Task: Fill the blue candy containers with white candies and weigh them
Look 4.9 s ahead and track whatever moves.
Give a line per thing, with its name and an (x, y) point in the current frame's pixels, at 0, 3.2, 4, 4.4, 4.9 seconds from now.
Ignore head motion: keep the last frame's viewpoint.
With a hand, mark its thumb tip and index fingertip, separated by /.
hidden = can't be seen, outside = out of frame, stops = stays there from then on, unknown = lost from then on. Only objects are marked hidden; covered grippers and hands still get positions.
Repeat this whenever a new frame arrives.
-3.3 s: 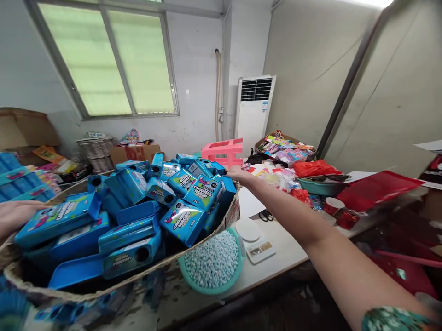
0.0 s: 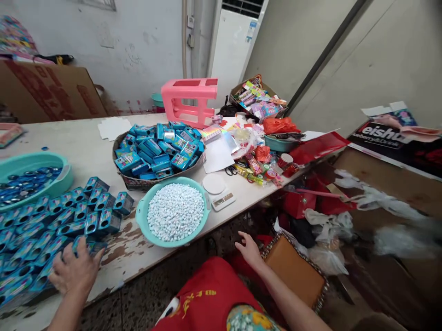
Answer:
white paper sheet: (220, 154) (220, 150) (219, 138) stops
right hand: (238, 242)/(238, 232) (225, 146)/(230, 143) (226, 136)/(231, 131) (217, 163)/(218, 160) (242, 195)/(244, 194)

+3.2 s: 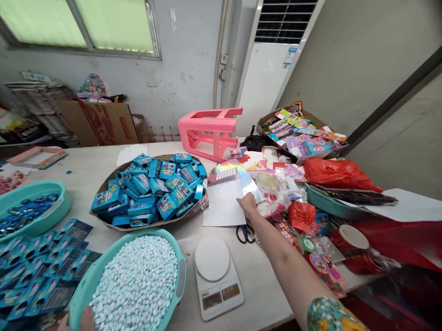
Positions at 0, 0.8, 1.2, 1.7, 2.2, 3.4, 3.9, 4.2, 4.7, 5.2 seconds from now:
white paper sheet: (229, 200) (229, 184) (226, 189) stops
blue candy container: hidden hidden hidden hidden hidden (145, 292) (192, 325) (160, 316) (128, 295) (130, 284)
right hand: (237, 197)/(246, 192) (239, 184)/(248, 177) (215, 231)/(218, 223) (249, 313)/(254, 303) unknown

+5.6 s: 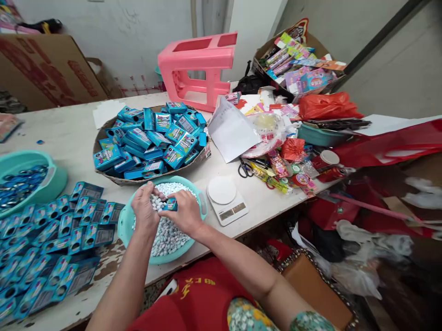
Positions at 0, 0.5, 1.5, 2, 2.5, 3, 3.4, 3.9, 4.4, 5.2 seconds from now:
blue candy container: (169, 205) (168, 204) (186, 204) (190, 210) (169, 214) (168, 207) (168, 203) (166, 203) (170, 203) (175, 198)
left hand: (153, 181)/(153, 188) (137, 180)/(143, 185) (160, 191)/(162, 189) (168, 197)/(168, 198) (137, 193)/(140, 199) (139, 185)/(141, 193) (134, 178)/(141, 186) (131, 177)/(139, 183) (138, 174)/(147, 180) (119, 173)/(137, 174)
right hand: (159, 210)/(168, 198) (155, 214)/(161, 200) (172, 211)/(179, 196) (178, 217)/(185, 203) (156, 221)/(162, 207) (153, 216)/(159, 202) (153, 210)/(158, 200) (151, 209)/(157, 196) (155, 206)/(161, 194) (164, 205)/(169, 190)

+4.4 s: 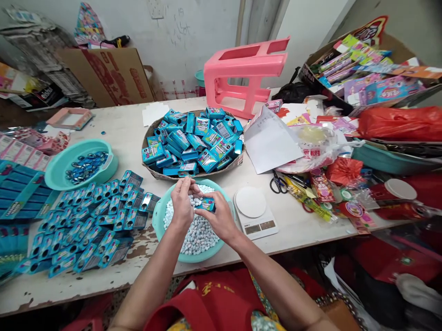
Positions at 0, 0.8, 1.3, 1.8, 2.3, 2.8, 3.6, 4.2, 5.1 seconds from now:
blue candy container: (206, 206) (211, 203) (219, 202) (205, 209) (219, 208) (252, 197) stops
blue candy container: hidden hidden hidden hidden hidden hidden (230, 240) (287, 278) hidden
left hand: (188, 176)/(192, 182) (174, 174)/(186, 175) (204, 203)/(205, 203) (184, 181)/(185, 194) (174, 183)/(181, 194) (198, 168)/(184, 164) (187, 199)/(183, 192) (204, 196)/(198, 196) (200, 203)/(198, 202)
right hand: (196, 208)/(202, 197) (205, 209)/(210, 195) (214, 209)/(219, 194) (194, 216)/(200, 201) (213, 214)/(216, 198) (253, 196)/(257, 190) (229, 237)/(229, 226) (292, 270)/(290, 268) unknown

